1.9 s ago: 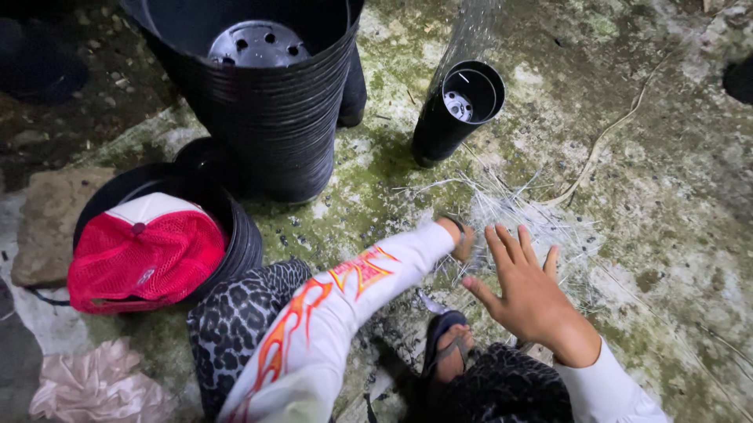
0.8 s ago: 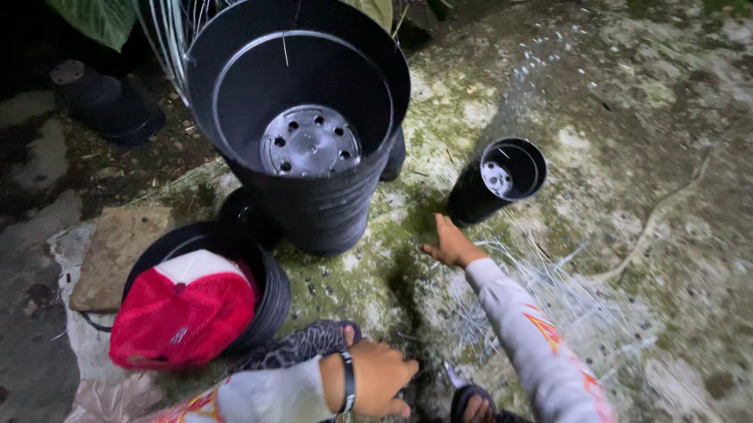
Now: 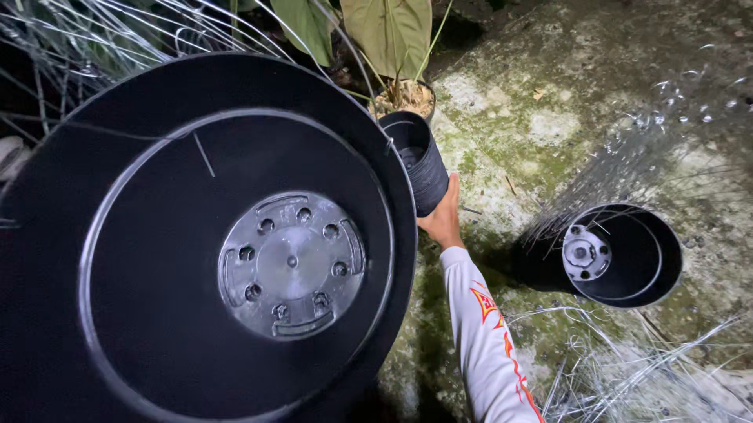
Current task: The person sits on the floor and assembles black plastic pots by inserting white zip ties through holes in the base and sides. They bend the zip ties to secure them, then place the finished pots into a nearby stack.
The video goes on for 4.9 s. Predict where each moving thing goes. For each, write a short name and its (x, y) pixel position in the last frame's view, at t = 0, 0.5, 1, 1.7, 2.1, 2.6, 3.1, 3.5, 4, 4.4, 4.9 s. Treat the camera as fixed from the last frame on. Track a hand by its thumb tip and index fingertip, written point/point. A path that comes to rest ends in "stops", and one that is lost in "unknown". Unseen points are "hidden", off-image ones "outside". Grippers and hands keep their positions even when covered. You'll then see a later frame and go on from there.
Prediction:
short stack of small black pots: (421, 168) (419, 175) (455, 202) (446, 349) (440, 370) (444, 382) stops
right hand: (406, 214)/(457, 173) (404, 217)/(447, 178) (423, 245)/(471, 211) (424, 386)/(440, 352) (419, 405)/(450, 348) outside/(477, 378) outside outside outside outside outside

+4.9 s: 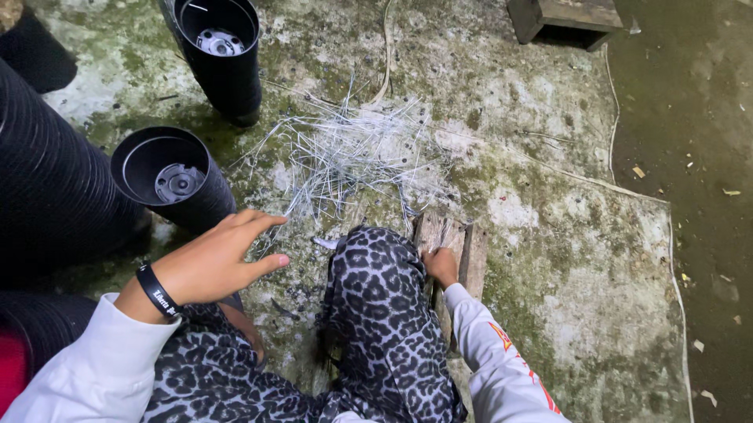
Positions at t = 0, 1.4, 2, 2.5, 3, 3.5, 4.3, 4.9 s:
thin three-strand wire hanger: (441, 237) (480, 197) (249, 93) (313, 128) (296, 153) (262, 167) (268, 151) (280, 159)
left hand: (284, 262)/(285, 216) (293, 262)/(296, 217) (295, 136)/(304, 129) (289, 160)/(300, 170) (296, 178)/(300, 178) (245, 151)/(253, 142) (256, 158)/(264, 150) (279, 173)/(279, 168)
right hand: (420, 247)/(431, 258) (465, 211)/(460, 211) (308, 144)/(306, 125) (334, 113)/(331, 121) (292, 119)/(291, 130) (277, 186)/(276, 180) (277, 157)/(271, 148) (285, 153)/(289, 153)

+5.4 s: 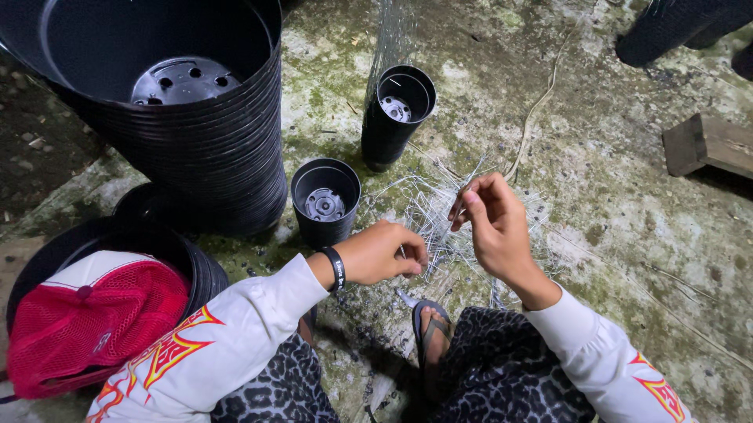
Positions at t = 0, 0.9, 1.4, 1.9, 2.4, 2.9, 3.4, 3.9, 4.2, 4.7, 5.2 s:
thin three-strand wire hanger: (445, 230) (429, 224) (426, 228) (428, 228) (429, 224) (427, 224) (427, 226) (424, 225) (422, 228) (426, 227) (428, 224)
left hand: (422, 270)/(422, 264) (407, 245)/(408, 239) (426, 218)/(426, 211) (424, 222)/(426, 220) (423, 220)/(426, 216) (420, 219)/(426, 215) (422, 220)/(417, 220) (418, 216)/(423, 213) stops
right hand: (468, 192)/(466, 197) (448, 215)/(439, 209) (430, 237)/(429, 238) (431, 236)/(432, 241) (434, 228)/(433, 235) (430, 231)/(428, 237) (432, 235)/(431, 242) (431, 234)/(428, 240) (428, 236)/(433, 227) (424, 238)/(427, 232) (431, 230)/(440, 231)

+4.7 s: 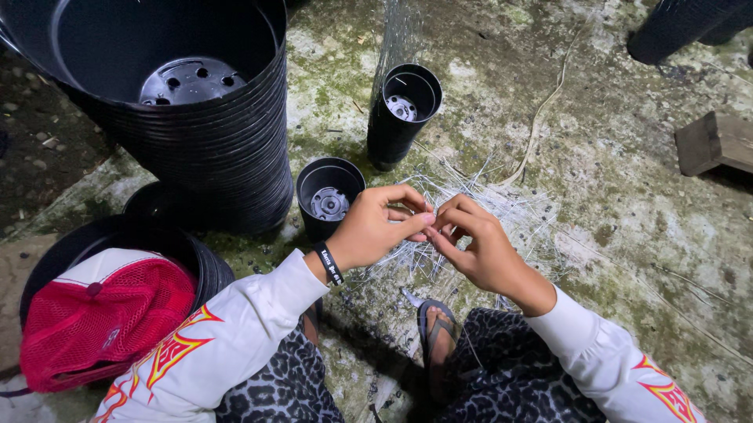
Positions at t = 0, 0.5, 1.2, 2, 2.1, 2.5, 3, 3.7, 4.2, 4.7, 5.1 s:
thin three-strand wire hanger: (432, 226) (433, 223) (424, 224) (426, 214) (421, 211) (411, 203) (409, 213) (410, 209) (440, 207) (473, 197) (521, 176)
left hand: (428, 217)/(429, 213) (427, 218)/(428, 210) (424, 211)/(423, 214) (419, 203)/(420, 200) (412, 194)/(413, 191) (383, 168)/(383, 170) (364, 154)/(361, 161) (366, 156)/(366, 162) (434, 212)/(430, 201) (405, 226)/(410, 241) (390, 250)/(391, 268)
right hand: (429, 237)/(432, 231) (436, 229)/(445, 230) (429, 235)/(426, 226) (432, 229)/(426, 230) (434, 232)/(429, 233) (444, 249)/(442, 252) (467, 273)/(474, 280) (466, 257)/(469, 252) (442, 211)/(438, 194) (499, 176)/(495, 178) (559, 159)/(555, 166)

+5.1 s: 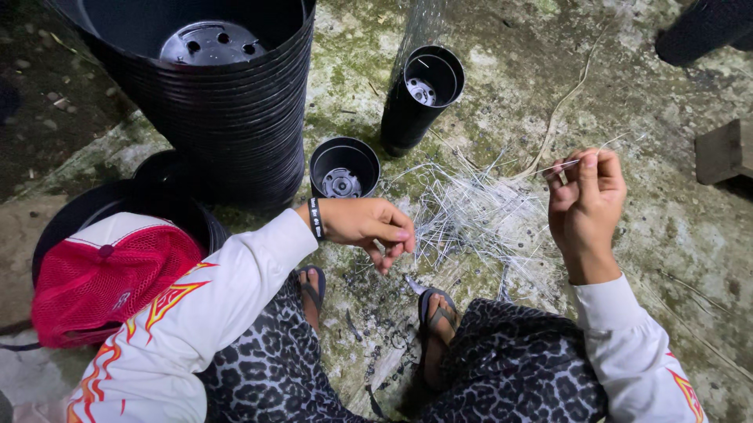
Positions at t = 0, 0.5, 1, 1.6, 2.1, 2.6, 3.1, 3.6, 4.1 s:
small black plastic pot: hidden hidden hidden hidden (343, 171) (356, 162) (427, 288) (431, 351) (425, 351)
thin three-strand wire hanger: (547, 170) (523, 168) (500, 184) (532, 168) (517, 172) (588, 167) (724, 158) (633, 215) (613, 275)
left hand: (408, 234)/(406, 252) (406, 184)/(394, 203) (395, 197)/(390, 194) (416, 199)/(403, 201) (353, 198)/(350, 198) (350, 192)/(356, 194) (385, 322)/(401, 314) (402, 394)/(425, 389) (341, 309)/(333, 269)
right hand: (590, 155)/(585, 162) (598, 159)/(593, 167) (559, 171)/(558, 189) (599, 157)/(597, 175) (559, 167)/(564, 179) (639, 157)/(630, 172) outside outside (747, 268)/outside

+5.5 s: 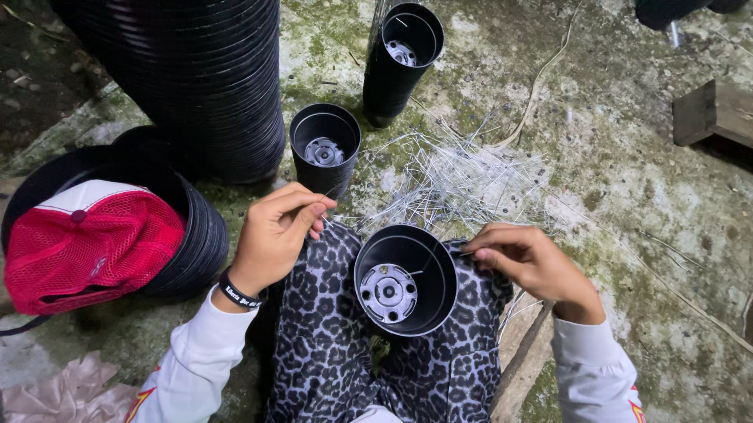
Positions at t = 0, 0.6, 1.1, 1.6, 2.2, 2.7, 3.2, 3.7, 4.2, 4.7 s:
small black plastic pot: (404, 281) (405, 282) (414, 285) (395, 278) (387, 279) (393, 263) (404, 273) (408, 283) (408, 279) (410, 264)
thin three-strand wire hanger: (412, 235) (433, 192) (463, 185) (405, 72) (382, 78) (400, 78) (434, 108) (466, 142) (463, 134) (398, 106)
left hand: (324, 207)/(333, 204) (378, 251)/(381, 261) (369, 234)/(396, 247) (346, 202)/(349, 218) (340, 200)/(343, 217) (331, 202)/(337, 219) (338, 228)/(355, 247) (354, 248)/(380, 250) (350, 245)/(367, 260) (354, 242)/(372, 254)
right hand: (478, 256)/(464, 249) (470, 256)/(468, 242) (482, 259)/(481, 244) (476, 259)/(475, 243) (459, 268)/(459, 255) (459, 248)/(462, 231) (450, 267)/(451, 238) (441, 256)/(459, 257) (451, 265)/(461, 253) (378, 328)/(370, 279)

